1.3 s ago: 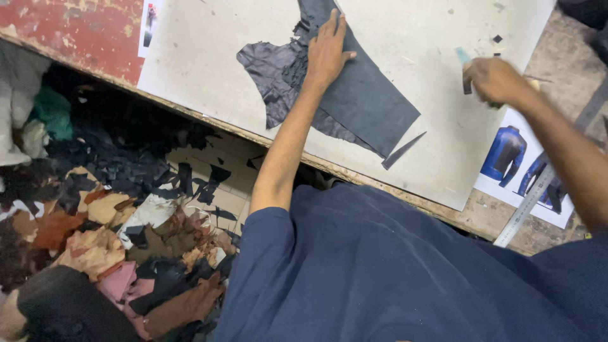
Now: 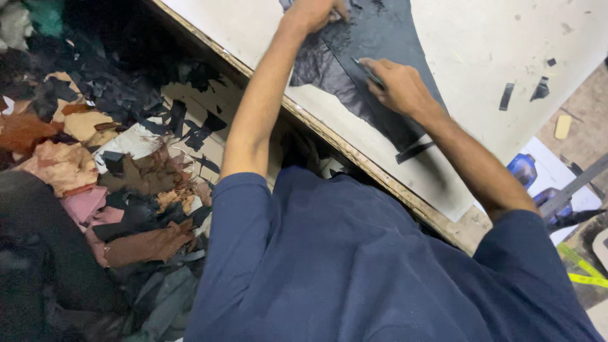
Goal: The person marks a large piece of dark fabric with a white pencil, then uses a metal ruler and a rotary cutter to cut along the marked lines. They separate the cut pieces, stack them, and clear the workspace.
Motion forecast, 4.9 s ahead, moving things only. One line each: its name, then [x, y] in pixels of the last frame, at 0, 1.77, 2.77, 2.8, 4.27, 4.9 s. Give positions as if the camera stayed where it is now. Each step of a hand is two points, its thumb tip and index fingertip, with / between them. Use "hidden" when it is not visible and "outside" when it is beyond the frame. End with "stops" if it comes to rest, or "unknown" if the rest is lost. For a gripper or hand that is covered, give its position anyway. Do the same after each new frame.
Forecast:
teal utility knife: [369, 73] [371, 110] outside outside [373, 81] [383, 6]
left hand: [342, 12]/[360, 12] [337, 29]/[353, 14] outside outside outside outside
right hand: [369, 80]/[364, 60] [375, 125]/[371, 109] outside outside [373, 86]/[381, 76] [379, 13]/[388, 2]

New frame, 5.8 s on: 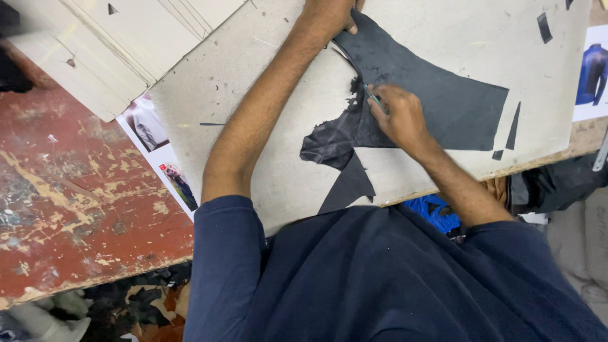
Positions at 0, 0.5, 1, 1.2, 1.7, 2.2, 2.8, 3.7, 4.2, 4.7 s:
teal utility knife: [374, 99] [357, 162] [466, 112] [480, 91] [560, 120] [523, 128] [537, 153] [584, 82] stops
dark grey curved leather panel: [427, 100] [427, 100] [438, 115] [464, 137] [505, 127] [466, 108] [444, 103] [522, 129] [544, 225] outside
left hand: [359, 29]/[354, 10] [346, 31]/[337, 17] [398, 58]/[402, 42] [469, 120]/[484, 113] [431, 22]/[429, 10] [393, 35]/[385, 25] [394, 43]/[382, 39] [496, 124]/[488, 112] [595, 251]/[598, 252] outside
right hand: [369, 101]/[372, 89] [354, 162]/[357, 150] [433, 124]/[470, 95] [456, 108]/[473, 75] [535, 141]/[535, 126] [513, 131]/[522, 119] [524, 147]/[533, 141] [490, 209]/[495, 204] [491, 225]/[487, 215] [585, 178]/[582, 161]

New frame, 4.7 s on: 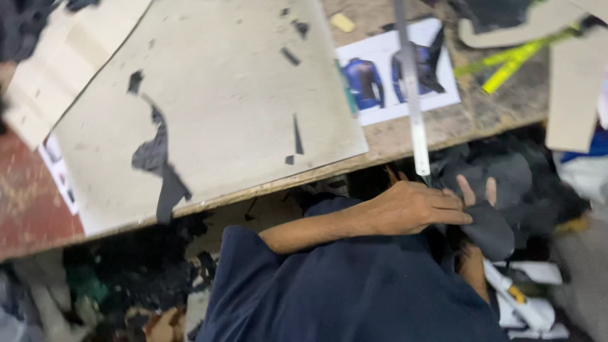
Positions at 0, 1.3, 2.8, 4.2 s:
dark grey curved leather panel: [483, 226] [237, 97] stops
cereal-box cardboard pattern: [71, 62] [17, 38] outside outside
black leather panel: outside outside [281, 144] [250, 143]
left hand: [436, 214]/[469, 217] [101, 20]/[77, 12] [273, 186]/[279, 173] [243, 157]/[235, 129]
right hand: [476, 197]/[474, 179] outside [219, 32]/[197, 16] [267, 192]/[260, 180]

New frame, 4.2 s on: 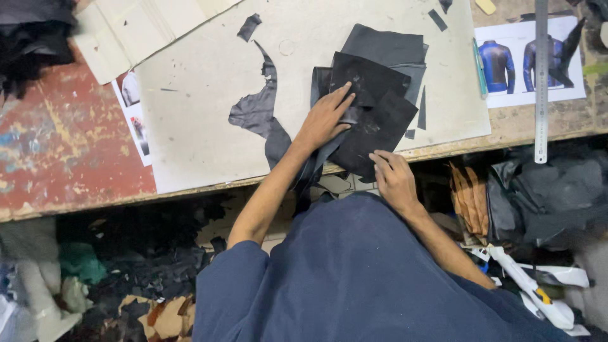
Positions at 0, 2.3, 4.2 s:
long blue-grey leather panel: [321, 161] [271, 99] [285, 102]
left hand: [348, 128]/[353, 96] [56, 18]/[52, 9] outside
right hand: [375, 168]/[371, 154] [398, 116]/[394, 101] [265, 77]/[259, 63]

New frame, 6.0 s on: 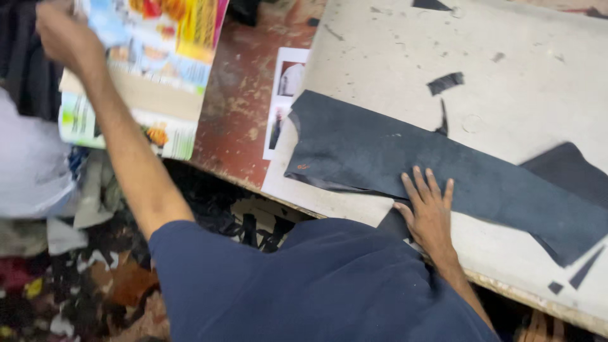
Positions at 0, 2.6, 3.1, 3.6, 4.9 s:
black leather panel: hidden [442, 180] outside [591, 213] [539, 192]

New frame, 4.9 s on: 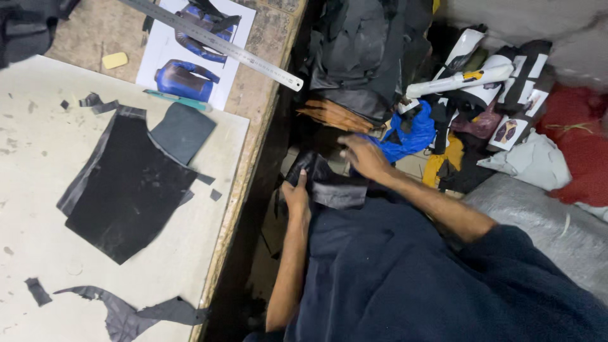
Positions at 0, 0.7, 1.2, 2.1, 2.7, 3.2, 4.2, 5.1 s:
small shiny black leather piece: [328, 185] [336, 180] [349, 121] [365, 45] [355, 33] [343, 45] [343, 45] hidden
stack of dark leather pieces: [366, 48] [363, 27] outside outside outside outside outside [366, 41]
left hand: [303, 166]/[302, 170] [328, 179]/[327, 185] [341, 117]/[341, 121] [374, 49]/[368, 55] [370, 52]/[332, 34] [412, 29]/[395, 18] [391, 21]/[422, 3] [350, 153]/[350, 150]
right hand: [339, 152]/[337, 136] [349, 49]/[352, 29] outside outside outside outside outside [370, 75]/[357, 65]

